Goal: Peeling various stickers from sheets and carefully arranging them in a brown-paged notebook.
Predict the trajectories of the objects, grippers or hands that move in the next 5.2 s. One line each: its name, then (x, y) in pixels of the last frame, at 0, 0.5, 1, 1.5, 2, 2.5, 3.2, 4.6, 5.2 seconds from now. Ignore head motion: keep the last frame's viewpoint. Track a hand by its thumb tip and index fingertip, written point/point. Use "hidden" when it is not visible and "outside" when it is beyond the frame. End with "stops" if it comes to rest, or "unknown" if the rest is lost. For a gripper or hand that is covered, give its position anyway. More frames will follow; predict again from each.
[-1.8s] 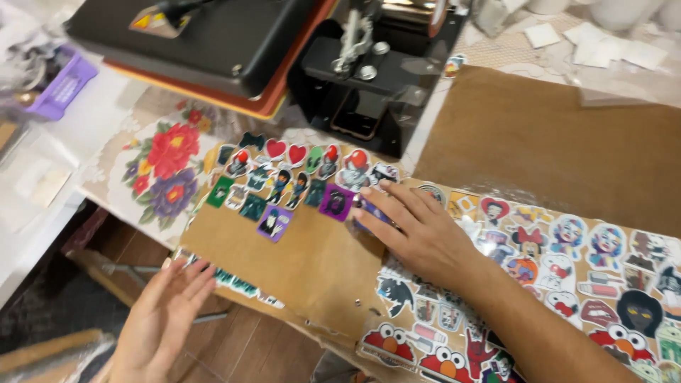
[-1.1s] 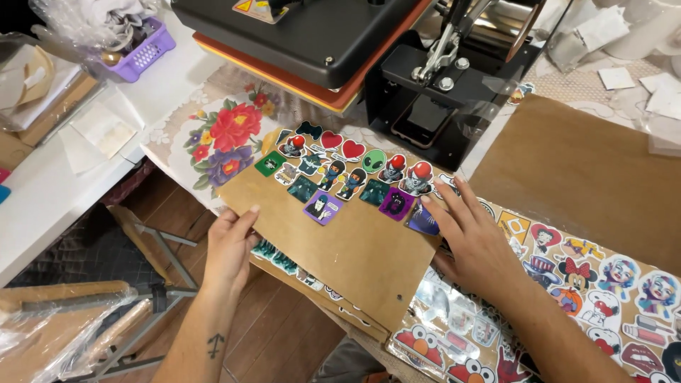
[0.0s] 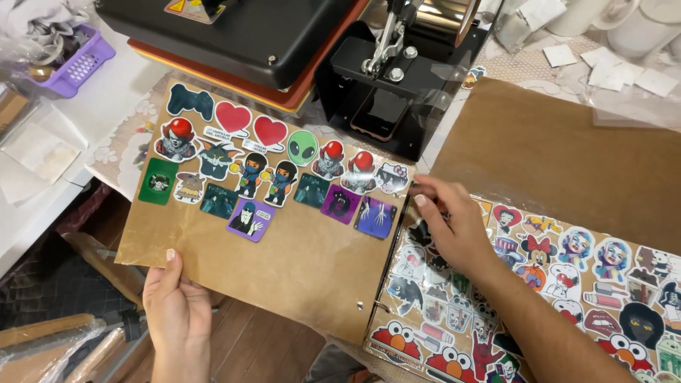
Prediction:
brown page partly filled with stickers: (268, 207) (276, 198) (272, 207) (265, 209) (267, 213) (283, 225) (290, 224) (293, 217) (284, 217)
left hand: (171, 253)/(170, 244) (183, 246)/(178, 232) (180, 250)/(177, 233) (177, 253)/(174, 241) (177, 253)/(174, 242) (205, 261)/(145, 258) (374, 300)/(361, 303) (335, 316)/(334, 296) (343, 310)/(360, 288)
right hand: (422, 199)/(417, 178) (421, 192)/(416, 167) (416, 192)/(416, 160) (406, 189)/(407, 170) (400, 189)/(409, 172) (406, 220)/(403, 211) (386, 310)/(396, 311) (389, 305)/(396, 308) (387, 305)/(396, 307)

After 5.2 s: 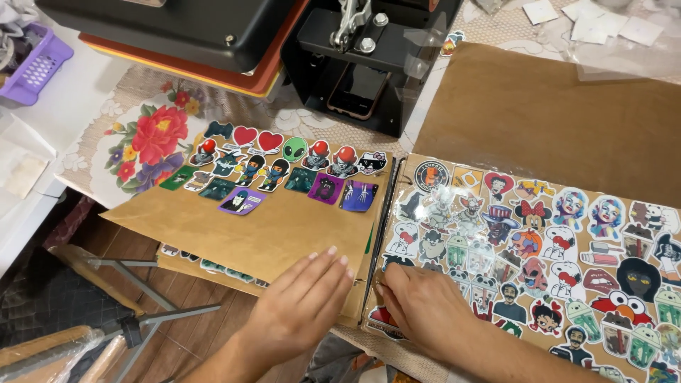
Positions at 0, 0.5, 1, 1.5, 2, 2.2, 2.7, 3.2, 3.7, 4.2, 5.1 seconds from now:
brown page partly filled with stickers: (264, 207) (274, 208) (271, 189) (259, 193) (228, 182) (228, 203) (277, 224) (273, 223) stops
left hand: (334, 298)/(350, 273) (285, 275)/(309, 260) (254, 243)/(224, 214) (211, 232)/(223, 205) (213, 236)/(234, 213) (225, 272)/(243, 249) (287, 297)/(278, 275) (363, 306)/(365, 287) (370, 296)/(368, 285) (367, 292)/(364, 284) (354, 307)/(346, 296)
right hand: (382, 287)/(391, 288) (384, 285)/(390, 288) (383, 288)/(387, 288) (382, 288)/(389, 289) (383, 288)/(394, 293) (385, 287)/(390, 290) (385, 288)/(391, 292) (385, 286)/(398, 296) (383, 287)/(395, 298) (384, 288)/(399, 299) (380, 290)/(389, 292)

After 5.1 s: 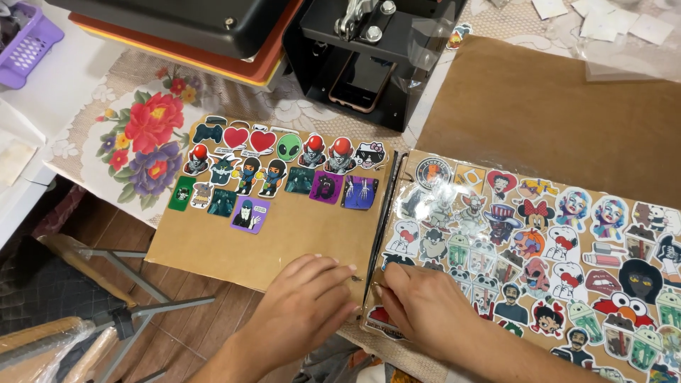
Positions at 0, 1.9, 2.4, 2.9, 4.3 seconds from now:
brown page partly filled with stickers: (271, 213) (291, 194) (283, 210) stops
left hand: (357, 306)/(348, 295) (367, 275)/(358, 267) (344, 263)/(333, 220) (182, 218)/(114, 222) (183, 200)/(144, 186)

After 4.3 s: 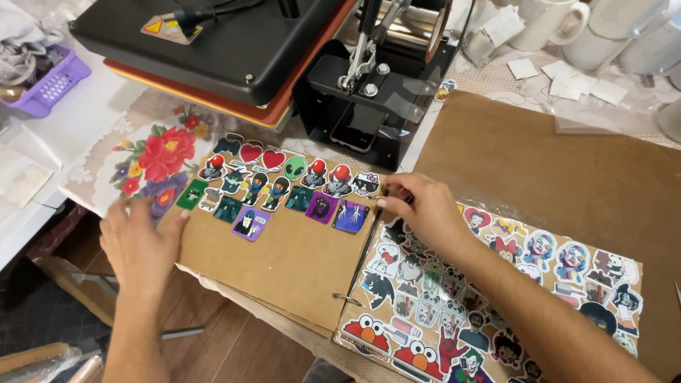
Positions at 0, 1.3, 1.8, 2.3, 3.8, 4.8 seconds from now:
brown ring-bound sticker notebook: (362, 255) (362, 255) (362, 255) (362, 255) (380, 265) (388, 268)
left hand: (183, 214)/(149, 200) (346, 286)/(346, 263) (339, 351)/(345, 277) (366, 329)/(385, 272) (492, 299)/(500, 303) (536, 314)/(544, 306)
right hand: (381, 201)/(381, 184) (384, 261)/(389, 255) (359, 305)/(359, 299) outside/(657, 325) (661, 362)/(654, 323) outside/(538, 332)

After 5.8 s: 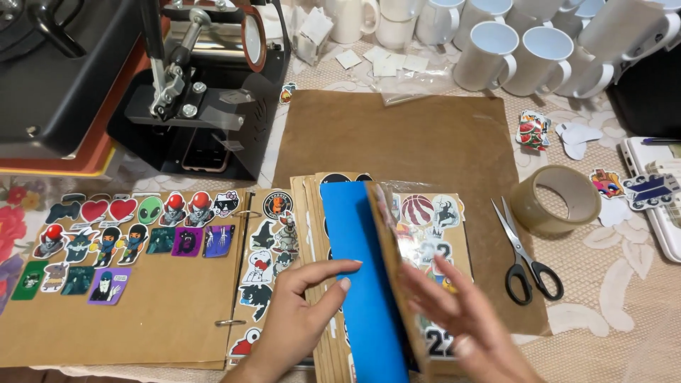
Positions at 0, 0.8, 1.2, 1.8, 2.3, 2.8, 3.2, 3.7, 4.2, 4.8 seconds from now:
brown ring-bound sticker notebook: (240, 277) hidden hidden outside outside hidden (666, 360) (567, 316) outside (552, 255)
right hand: (460, 340)/(434, 260) outside outside (596, 218)/(557, 187) (551, 206)/(545, 180) (555, 212)/(532, 187) (552, 187)/(527, 162) (520, 161)/(503, 176) outside outside

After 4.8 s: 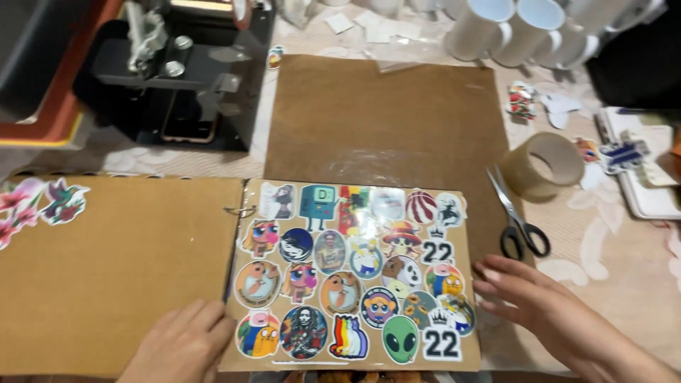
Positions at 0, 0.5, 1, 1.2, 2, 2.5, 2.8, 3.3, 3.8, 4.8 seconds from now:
brown ring-bound sticker notebook: (234, 271) (219, 274) (320, 288) (356, 280) (368, 274) stops
black-handled scissors: (516, 218) (516, 218) (516, 218) (516, 218) (386, 184) (350, 163) (294, 159) stops
left hand: (219, 348)/(225, 333) (218, 321)/(209, 330) (322, 334)/(316, 351) (364, 323)/(359, 325) (366, 323)/(363, 327) (386, 336)/(380, 336) (397, 321)/(388, 327) (356, 354)/(385, 342) (351, 340)/(378, 327) (253, 253)/(257, 250)
right hand: (490, 276)/(478, 260) (444, 243)/(431, 227) (587, 238)/(581, 237) (564, 258)/(592, 253) (394, 172)/(402, 178) (311, 150)/(305, 148) (260, 182)/(249, 161) (414, 342)/(401, 328) (386, 320)/(395, 318) (374, 97)/(372, 98)

